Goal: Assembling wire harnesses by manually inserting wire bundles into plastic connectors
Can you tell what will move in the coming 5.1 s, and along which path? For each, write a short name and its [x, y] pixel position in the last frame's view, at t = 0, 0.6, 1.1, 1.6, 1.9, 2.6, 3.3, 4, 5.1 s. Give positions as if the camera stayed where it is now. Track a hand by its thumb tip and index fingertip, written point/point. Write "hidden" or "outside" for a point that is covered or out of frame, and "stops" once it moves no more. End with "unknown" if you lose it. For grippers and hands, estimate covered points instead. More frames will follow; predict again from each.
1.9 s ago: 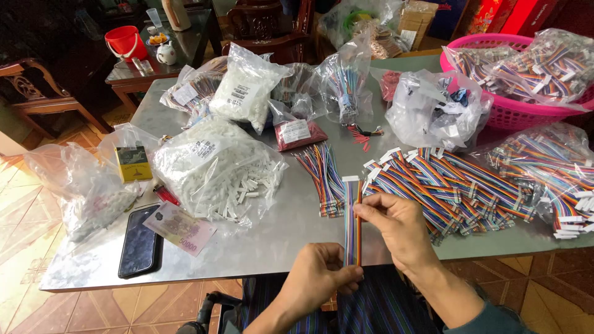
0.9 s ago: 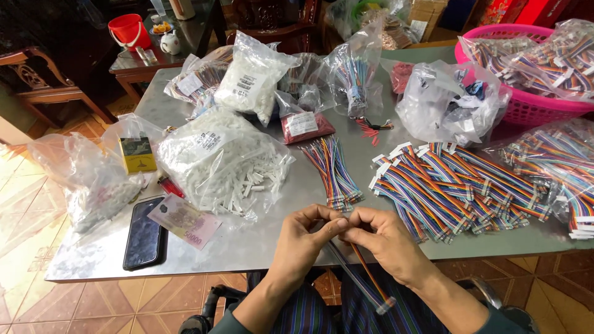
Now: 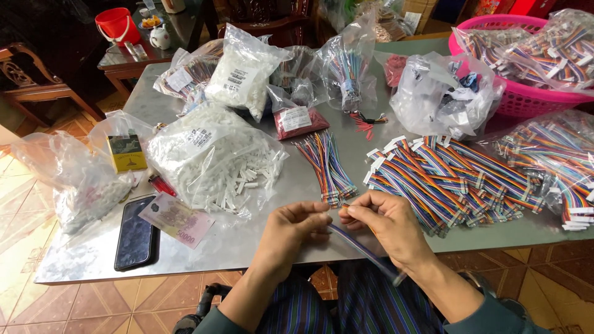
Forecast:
rainbow ribbon wire harness: [362, 249] [363, 259] [368, 260] [363, 258] [345, 229] [349, 228] [343, 222] hidden hidden
rainbow ribbon wire harness: hidden hidden hidden hidden hidden hidden hidden [322, 165] [334, 199]
left hand: [327, 217]/[327, 210] [324, 210]/[328, 204] [329, 213]/[332, 206] [333, 215]/[332, 205] [332, 212]/[332, 205] [333, 215]/[331, 206] [331, 216]/[332, 210] [320, 181]/[311, 186] [333, 223]/[331, 234]
right hand: [348, 208]/[346, 213] [341, 215]/[340, 221] [345, 212]/[343, 223] [343, 216]/[341, 225] [341, 216]/[341, 218] [341, 213]/[342, 224] [339, 218]/[338, 225] [333, 219]/[329, 200] [333, 220]/[336, 227]

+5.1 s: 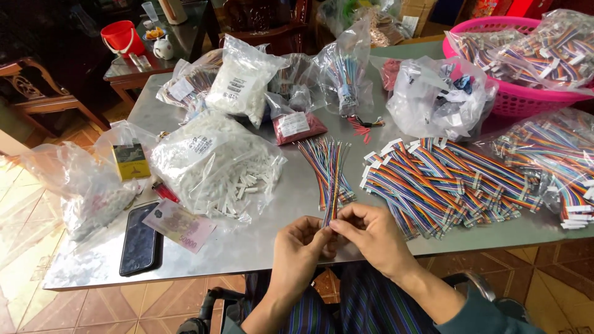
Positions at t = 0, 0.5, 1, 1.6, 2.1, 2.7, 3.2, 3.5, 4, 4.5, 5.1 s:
rainbow ribbon wire harness: [331, 202] [344, 208] [348, 209] [372, 225] [352, 261] [360, 272] [361, 244] [364, 244] [365, 220] [355, 215] [356, 216]
left hand: [332, 226]/[330, 237] [337, 230]/[336, 240] [342, 238]/[337, 245] [361, 262]/[357, 270] [337, 222]/[332, 225] [340, 223]/[333, 232] [312, 206]/[312, 208] [249, 191]/[250, 187] [285, 191]/[279, 185] [325, 206]/[329, 202] [328, 207]/[332, 202]
right hand: [331, 223]/[334, 230] [329, 227]/[324, 220] [333, 223]/[334, 223] [369, 192]/[371, 191] [330, 230]/[339, 241] [333, 237]/[335, 242] [335, 219]/[333, 219] [335, 217]/[337, 225] [341, 217]/[344, 222] [342, 218]/[345, 224] [342, 219]/[346, 228]

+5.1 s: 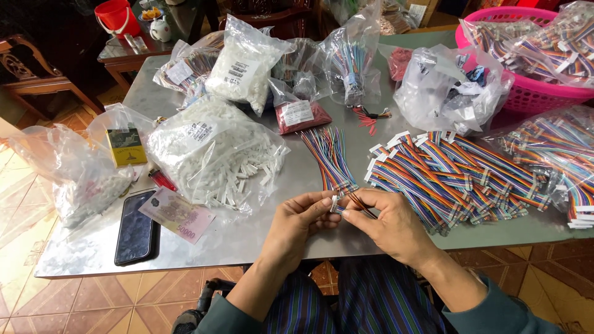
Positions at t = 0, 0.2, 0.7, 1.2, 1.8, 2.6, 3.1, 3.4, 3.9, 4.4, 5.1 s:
rainbow ribbon wire harness: [360, 210] [360, 209] [381, 235] [360, 208] [357, 206] [354, 210] [368, 232] [367, 239] [356, 216] [353, 211] [351, 210]
left hand: [332, 200]/[335, 195] [334, 202]/[337, 197] [333, 215]/[334, 200] [332, 212]/[335, 198] [334, 212]/[337, 198] [330, 211]/[333, 197] [330, 210]/[333, 197] [333, 212]/[333, 199] [332, 217]/[335, 204] [326, 206]/[331, 198] [330, 207]/[334, 198]
right hand: [346, 213]/[351, 222] [344, 212]/[356, 225] [347, 213]/[348, 221] [345, 209]/[346, 219] [345, 206]/[346, 219] [343, 211]/[344, 220] [341, 214]/[342, 212] [338, 213]/[338, 214] [340, 217]/[341, 219] [336, 212]/[338, 213] [340, 209]/[341, 217]

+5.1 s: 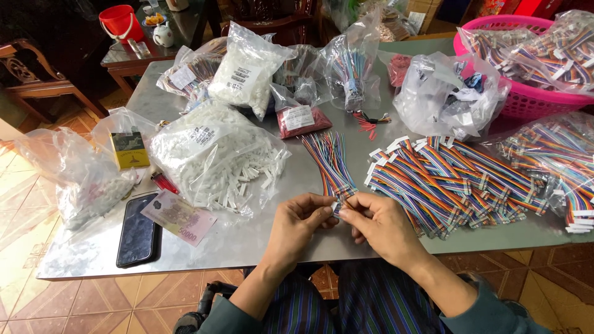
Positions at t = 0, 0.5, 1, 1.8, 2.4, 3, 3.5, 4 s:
rainbow ribbon wire harness: [351, 213] [350, 214] [345, 214] [349, 214] [343, 218] [337, 208] [348, 223] [363, 231]
white plastic connector housing: [335, 206] [334, 204] [334, 205] [336, 203] [333, 206] [324, 158] [338, 166] [354, 181]
left hand: [330, 210]/[334, 201] [330, 208]/[333, 200] [333, 204]/[333, 218] [330, 205]/[326, 222] [327, 207]/[324, 223] [357, 245]/[359, 250] [365, 258]/[361, 265] [378, 278]/[360, 288]
right hand: [340, 212]/[341, 220] [339, 217]/[340, 222] [337, 215]/[335, 224] [335, 214]/[335, 226] [330, 221]/[333, 232] [341, 219]/[338, 221] [351, 210]/[350, 213] [363, 197]/[364, 205]

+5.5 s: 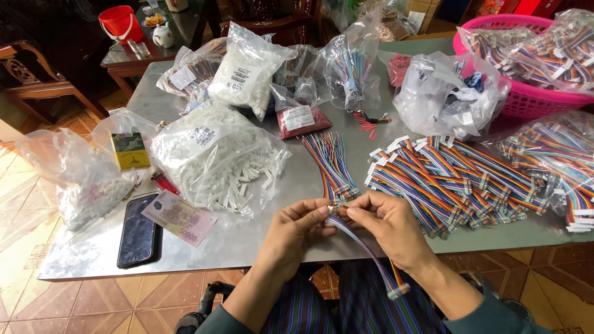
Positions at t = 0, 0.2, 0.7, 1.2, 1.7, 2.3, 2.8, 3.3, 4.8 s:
rainbow ribbon wire harness: [368, 249] [369, 251] [369, 251] [368, 253] [372, 256] [352, 232] [349, 227] [351, 226] [341, 214]
left hand: [327, 211]/[330, 206] [325, 209]/[330, 205] [326, 209]/[331, 205] [326, 208]/[331, 205] [329, 211]/[333, 209] [334, 216]/[334, 209] [335, 214]/[334, 208] [334, 215]/[331, 207] [328, 208]/[312, 204]
right hand: [348, 210]/[344, 213] [345, 213]/[342, 214] [345, 213]/[342, 218] [343, 214]/[342, 219] [345, 214]/[346, 221] [346, 217]/[342, 220] [344, 216]/[344, 224] [346, 215]/[346, 223] [343, 221]/[346, 230]

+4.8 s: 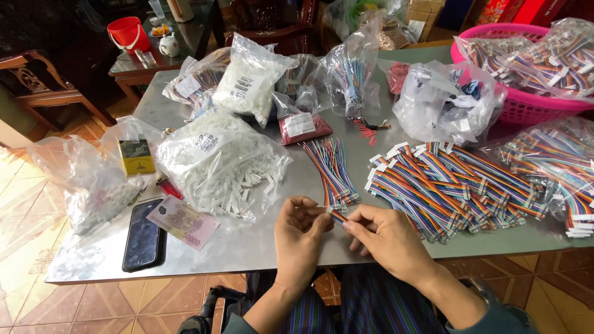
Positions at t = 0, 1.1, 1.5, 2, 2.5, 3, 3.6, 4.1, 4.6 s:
rainbow ribbon wire harness: hidden [334, 170] [327, 201] [336, 196] [350, 209] [358, 223] [371, 232] [360, 256] [354, 261]
left hand: [329, 213]/[313, 209] [324, 195]/[333, 190] [330, 228]/[329, 224] [336, 234]/[327, 210] [343, 241]/[330, 206] [345, 255]/[340, 207] [354, 264]/[350, 216] [347, 224]/[345, 217] [342, 223]/[339, 227]
right hand: [344, 226]/[347, 235] [346, 180]/[355, 186] [340, 223]/[343, 218] [335, 229]/[337, 235] [334, 235]/[332, 234] [343, 225]/[342, 222] [365, 203]/[364, 201] [343, 226]/[348, 236] [333, 234]/[329, 239]

